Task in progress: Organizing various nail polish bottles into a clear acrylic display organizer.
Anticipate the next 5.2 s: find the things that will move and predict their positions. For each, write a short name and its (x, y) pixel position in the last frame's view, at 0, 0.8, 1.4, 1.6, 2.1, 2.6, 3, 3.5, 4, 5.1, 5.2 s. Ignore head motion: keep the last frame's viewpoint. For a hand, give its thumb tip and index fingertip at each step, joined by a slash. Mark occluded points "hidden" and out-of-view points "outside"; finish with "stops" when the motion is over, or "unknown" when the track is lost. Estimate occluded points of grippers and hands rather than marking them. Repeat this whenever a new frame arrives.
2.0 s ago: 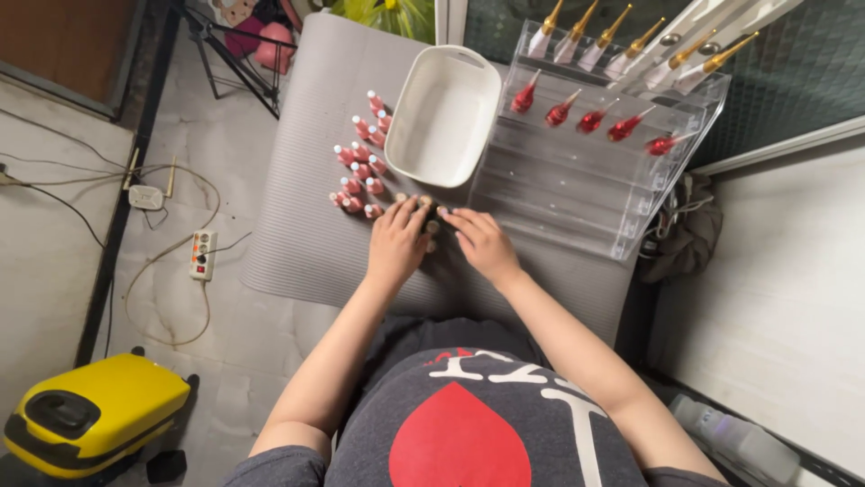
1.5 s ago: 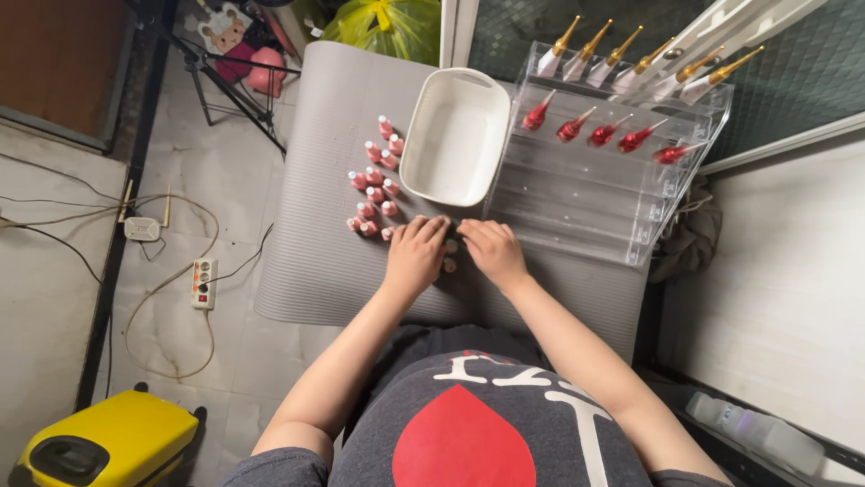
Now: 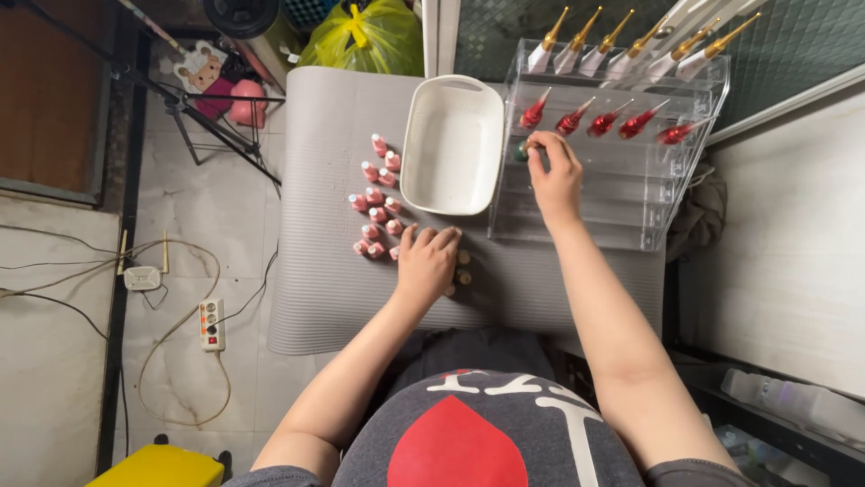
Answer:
green nail polish bottle with gold cap: hidden (469, 254) (561, 150) (566, 147) (573, 146) stops
green nail polish bottle with gold cap: (464, 276) (464, 276) (464, 276) (464, 276) (464, 276) (464, 276) (483, 267) (549, 206) (609, 149) stops
green nail polish bottle with gold cap: hidden (458, 229) (458, 229) (458, 229) (458, 229) (458, 229) (458, 229) (458, 229) (458, 229) (488, 230) (508, 219)
left hand: (450, 252)/(457, 230) (446, 264)/(455, 235) (451, 268)/(453, 245) (449, 269)/(455, 246) (450, 271)/(454, 247) (452, 280)/(455, 255) (470, 280)/(464, 254) (471, 279)/(465, 255) (469, 281)/(462, 254) (470, 282)/(463, 246) (474, 277)/(468, 244)
right hand: (531, 149)/(536, 137) (475, 259)/(470, 249) (571, 145)/(575, 132) (571, 151)/(576, 132) (483, 283)/(477, 268) (502, 266)/(494, 248) (486, 274)/(482, 260) (561, 202)/(565, 195) (609, 144)/(622, 132) (493, 236)/(496, 226) (514, 226)/(518, 214)

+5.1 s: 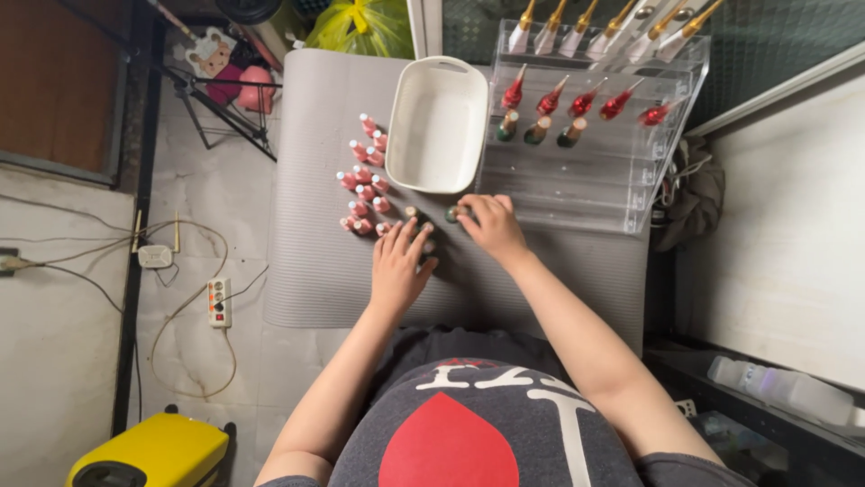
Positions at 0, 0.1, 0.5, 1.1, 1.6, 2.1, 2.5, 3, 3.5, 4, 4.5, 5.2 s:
green nail polish bottle with gold cap: (457, 212) (476, 201) (610, 138) (607, 131) stops
green nail polish bottle with gold cap: hidden hidden hidden hidden (426, 231) (525, 187) (653, 139) (639, 136) (646, 135) stops
green nail polish bottle with gold cap: (424, 248) (424, 248) (424, 248) (424, 248) (424, 248) hidden hidden hidden (429, 244) (494, 216) (646, 170) (638, 163)
left hand: (434, 261)/(426, 226) (437, 257)/(431, 223) (457, 250)/(454, 217) (439, 253)/(429, 222) (430, 261)/(410, 229) (452, 252)/(445, 221) (479, 248)/(475, 216) (455, 252)/(448, 223) (418, 260)/(410, 232) (438, 258)/(433, 228) (468, 254)/(465, 225) (423, 250)/(422, 225)
right hand: (459, 217)/(461, 207) (478, 207)/(482, 196) (613, 135)/(626, 124) (538, 176)/(542, 169) (438, 236)/(427, 223) (533, 191)/(538, 176) (662, 136)/(677, 122) (629, 143)/(653, 124) (447, 256)/(429, 242) (504, 218)/(505, 208) (656, 163)/(665, 154) (496, 218)/(492, 213)

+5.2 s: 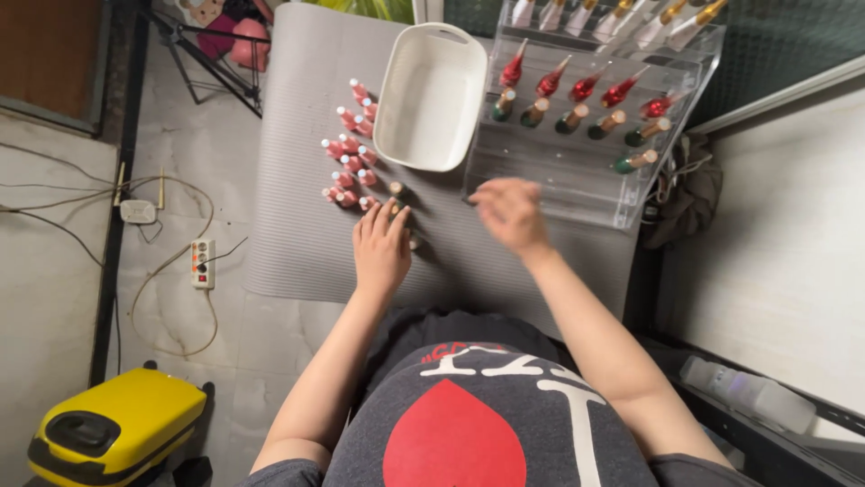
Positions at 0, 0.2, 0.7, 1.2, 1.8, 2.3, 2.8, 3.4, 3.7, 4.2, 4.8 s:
green nail polish bottle with gold cap: (415, 243) (411, 244) (486, 204) (592, 157) (587, 151) stops
green nail polish bottle with gold cap: (397, 210) (397, 210) (397, 210) (396, 210) (438, 195) (501, 169) (558, 144) stops
green nail polish bottle with gold cap: (397, 191) (397, 191) (397, 191) (397, 191) (397, 191) (397, 191) (397, 191) (397, 191) (387, 182) (450, 170) (529, 140)
green nail polish bottle with gold cap: (394, 225) (394, 225) (394, 225) (394, 225) (394, 225) (394, 225) (394, 225) (396, 229) (389, 226) (404, 208) hidden
left hand: (404, 233)/(404, 207) (385, 234)/(387, 210) (401, 234)/(395, 207) (400, 219)/(393, 198) (436, 193)/(433, 183) (577, 137)/(576, 122) (550, 159)/(555, 134) (400, 235)/(392, 215) (388, 233)/(386, 224) (400, 206)/(396, 200) (503, 133)/(504, 119)
right hand: (480, 205)/(476, 201) (425, 257)/(408, 243) (492, 209)/(497, 196) (594, 153)/(610, 148) (589, 157)/(609, 145) (599, 188)/(615, 176) (596, 188)/(609, 177) (440, 195)/(431, 183) (401, 191)/(381, 178) (452, 180)/(450, 168) (528, 141)/(535, 128)

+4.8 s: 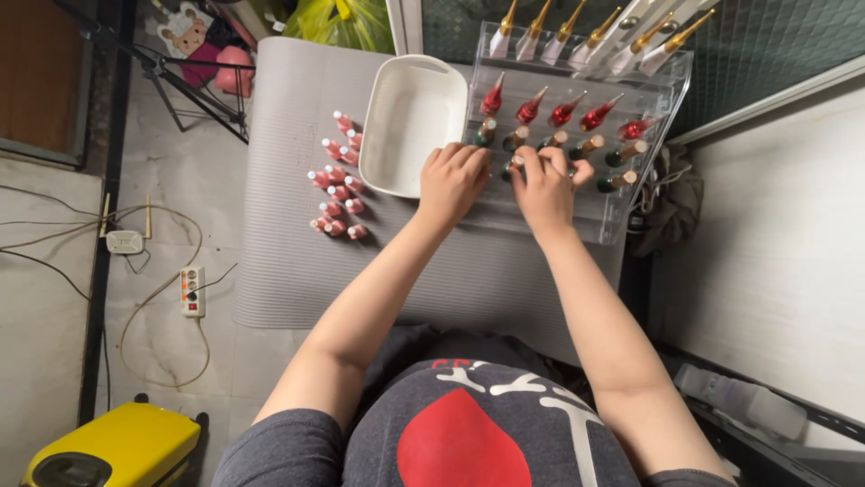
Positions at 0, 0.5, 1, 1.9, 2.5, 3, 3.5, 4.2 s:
small pink nail polish bottle with white cap: (357, 231) (357, 231) (356, 232) (355, 232) (479, 202) (494, 192) (489, 192) (482, 193)
small pink nail polish bottle with white cap: (335, 227) (335, 227) (334, 227) (332, 228) hidden hidden hidden (462, 188)
left hand: (485, 165)/(485, 152) (485, 168)/(486, 148) (369, 225)/(367, 209) (331, 230)/(329, 223) (431, 216)/(432, 202) (476, 195)/(481, 181) (381, 205)/(380, 194) (311, 225)/(306, 223)
right hand: (511, 170)/(517, 158) (512, 169)/(517, 158) (462, 225)/(461, 215) (353, 238)/(353, 230) (479, 207)/(486, 196) (494, 195)/(493, 180) (451, 191)/(456, 179) (344, 218)/(339, 209)

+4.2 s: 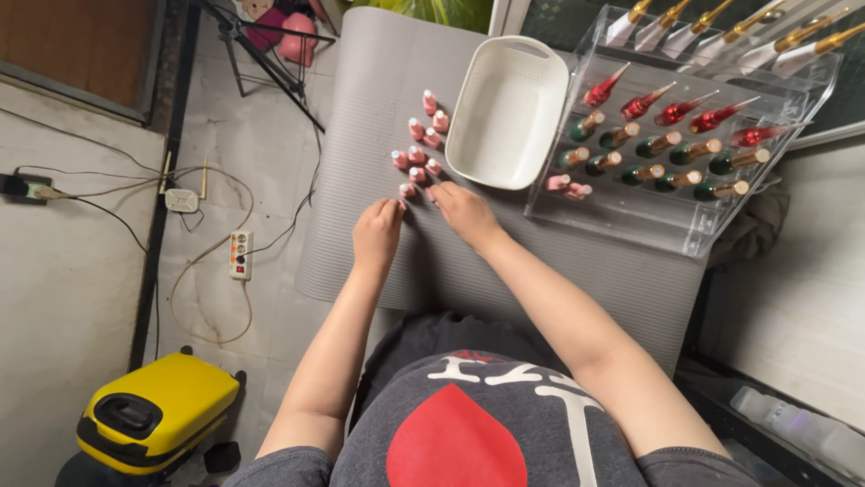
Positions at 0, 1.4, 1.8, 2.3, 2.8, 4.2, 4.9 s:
small pink nail polish bottle with white cap: (400, 206) hidden (587, 191) stops
small pink nail polish bottle with white cap: (432, 195) (630, 196) (610, 198) stops
small pink nail polish bottle with white cap: (418, 174) (418, 174) (418, 174) (418, 174) (410, 176) hidden (624, 203)
small pink nail polish bottle with white cap: (434, 168) (434, 168) (434, 168) (434, 168) hidden (664, 203) (645, 208)
left hand: (402, 207)/(396, 204) (621, 193)/(621, 191) (572, 197)/(577, 178) (412, 186)/(404, 168) (411, 175)/(404, 171) (668, 208)/(667, 202) (577, 198)/(583, 182)
right hand: (436, 202)/(432, 193) (642, 201)/(650, 188) (628, 190)/(640, 175) (451, 188)/(447, 175) (425, 172)/(427, 173) (691, 208)/(704, 199) (671, 191)/(674, 179)

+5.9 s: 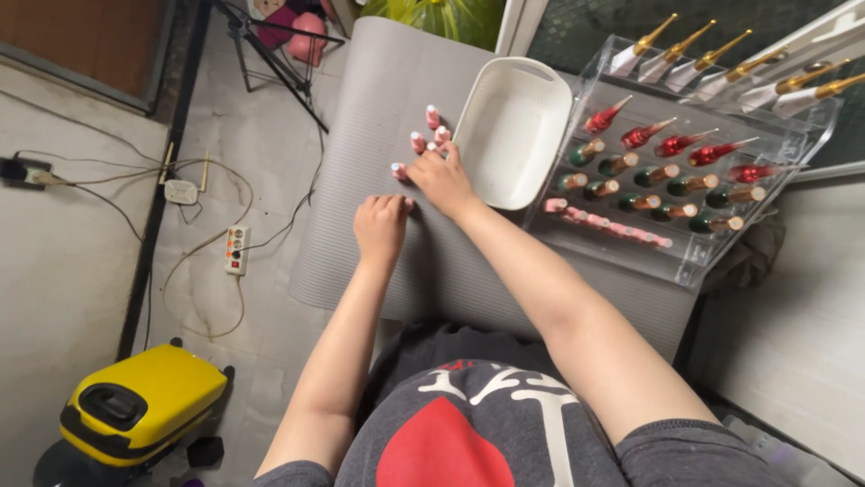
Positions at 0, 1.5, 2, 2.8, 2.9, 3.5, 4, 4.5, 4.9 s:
small pink nail polish bottle with white cap: (407, 204) hidden (673, 234) stops
small pink nail polish bottle with white cap: hidden (719, 244) (692, 244) stops
small pink nail polish bottle with white cap: (400, 172) (400, 172) (400, 172) (392, 169) (389, 171) (388, 180) (472, 238) (515, 233) (550, 229)
small pink nail polish bottle with white cap: (434, 150) (434, 150) (434, 150) (434, 150) (434, 150) (404, 157) (510, 244) (574, 236) (574, 234)
left hand: (409, 203)/(401, 201) (700, 244)/(706, 236) (682, 250)/(691, 238) (399, 186)/(392, 168) (392, 168)/(381, 158) (391, 176)/(383, 176) (465, 241)/(470, 234) (550, 242)/(561, 230) (532, 228)/(539, 211)
right hand: (415, 173)/(413, 174) (720, 247)/(737, 242) (732, 243)/(755, 238) (449, 189)/(451, 176) (426, 173)/(426, 158) (408, 159)/(402, 146) (513, 251)/(514, 244) (580, 241)/(583, 232) (572, 229)/(577, 218)

